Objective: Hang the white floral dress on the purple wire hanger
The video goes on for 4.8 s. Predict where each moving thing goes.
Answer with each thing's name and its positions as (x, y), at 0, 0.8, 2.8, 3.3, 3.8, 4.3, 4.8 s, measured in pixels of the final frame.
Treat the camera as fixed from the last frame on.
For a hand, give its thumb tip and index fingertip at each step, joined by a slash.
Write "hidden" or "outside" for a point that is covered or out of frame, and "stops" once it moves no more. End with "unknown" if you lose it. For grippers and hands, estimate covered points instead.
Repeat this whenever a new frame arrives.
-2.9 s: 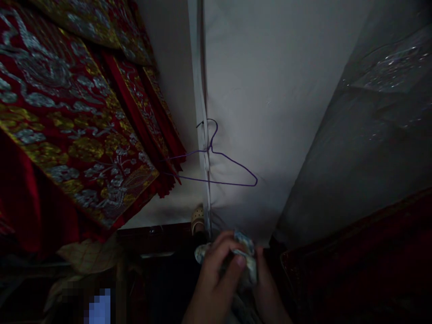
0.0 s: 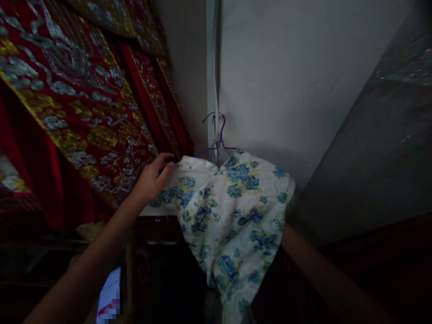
white floral dress: (229, 225) (215, 264) (200, 225) (200, 237) (218, 230) (231, 221) (219, 223)
purple wire hanger: (219, 151) (185, 178) (214, 156) stops
left hand: (174, 164)/(176, 159) (216, 190)/(221, 183) (200, 263)/(200, 263) (189, 251)/(168, 243) (225, 255)/(230, 259) (228, 241)/(231, 247) (169, 163)/(174, 164)

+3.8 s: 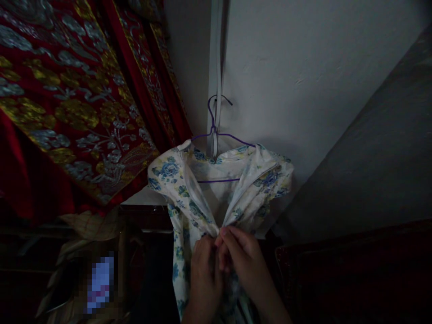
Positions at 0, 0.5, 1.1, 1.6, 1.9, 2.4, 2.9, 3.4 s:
white floral dress: (213, 225) (227, 217) (214, 220) (214, 229) (219, 258) (231, 275) (195, 244) (203, 240)
left hand: (219, 250)/(224, 254) (223, 236)/(226, 242) (159, 149)/(165, 151) (169, 224)/(166, 223) (196, 236)/(204, 240) (210, 244)/(221, 235) (175, 243)/(179, 241) (150, 195)/(156, 198)
right hand: (219, 223)/(217, 243) (222, 170)/(217, 186) (223, 189)/(221, 203) (207, 243)/(207, 269) (243, 235)/(237, 224) (229, 253)/(223, 247) (218, 165)/(214, 167) (229, 183)/(231, 190)

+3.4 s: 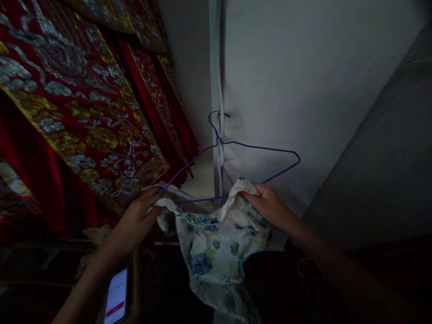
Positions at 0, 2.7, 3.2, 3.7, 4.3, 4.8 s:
white floral dress: (216, 252) (238, 209) (215, 279) (232, 225) (206, 230) (208, 239)
purple wire hanger: (224, 157) (177, 151) (156, 236) (259, 150) (224, 149) (224, 149)
left hand: (162, 207)/(169, 209) (174, 160)/(171, 174) (191, 181)/(209, 229) (179, 231)/(205, 226) (190, 273)/(198, 262) unknown
right hand: (238, 192)/(241, 199) (264, 183)/(245, 176) (220, 241)/(221, 197) (288, 194)/(299, 169) (227, 249)/(231, 223) (238, 249)/(236, 239)

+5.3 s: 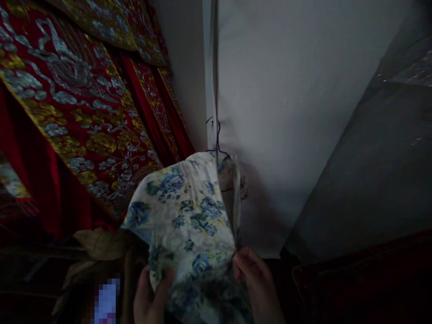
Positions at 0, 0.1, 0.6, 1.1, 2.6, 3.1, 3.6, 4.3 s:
white floral dress: (194, 238) (203, 243) (223, 237) (218, 230) (235, 244) (271, 292) (242, 264) (224, 235)
purple wire hanger: (217, 151) (217, 151) (217, 151) (217, 151) (217, 151) (217, 151) (217, 151) (230, 159)
left hand: (173, 271)/(164, 264) (178, 271)/(166, 261) (223, 274)/(233, 279) (235, 272)/(241, 278) (187, 257)/(191, 259) (262, 288)/(261, 257) unknown
right hand: (236, 253)/(236, 271) (231, 260)/(234, 280) (221, 251)/(227, 275) (228, 172)/(230, 184) (224, 265)/(222, 285) (270, 310)/(244, 273) (253, 203)/(251, 192) (258, 185)/(266, 198)

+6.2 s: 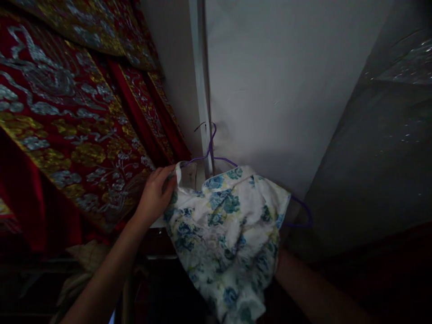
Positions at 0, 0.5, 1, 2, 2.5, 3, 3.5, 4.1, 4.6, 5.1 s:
white floral dress: (226, 234) (228, 228) (229, 230) (224, 236) (229, 227) (215, 299) (200, 265) (208, 262) (224, 233) (212, 249)
purple wire hanger: (213, 162) (217, 162) (215, 160) (214, 161) (222, 155) (200, 215) (166, 202) (188, 188) (204, 144) (202, 162)
left hand: (176, 179)/(179, 170) (164, 187)/(168, 184) (161, 188)/(165, 186) (160, 186)/(164, 180) (183, 163)/(186, 159) (210, 232)/(217, 229) (142, 209)/(147, 218) (137, 214)/(131, 192) (205, 254)/(201, 235) (189, 217)/(191, 214)

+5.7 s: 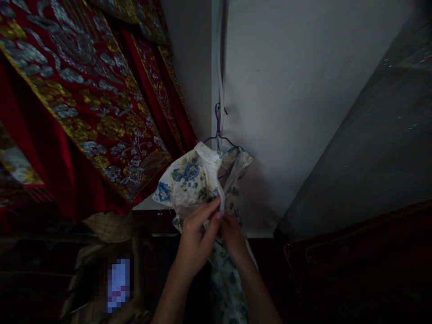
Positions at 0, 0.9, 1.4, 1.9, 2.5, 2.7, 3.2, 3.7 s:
white floral dress: (213, 216) (231, 220) (237, 210) (219, 207) (235, 238) (231, 249) (232, 247) (220, 228)
left hand: (217, 214)/(220, 198) (224, 234)/(232, 237) (220, 152)/(224, 151) unknown
right hand: (214, 211)/(215, 225) (228, 151)/(228, 162) (225, 160)/(223, 175) (219, 216)/(221, 238) (235, 244)/(245, 262) (244, 228)/(239, 234) (229, 238)/(225, 233) (228, 162)/(228, 172)

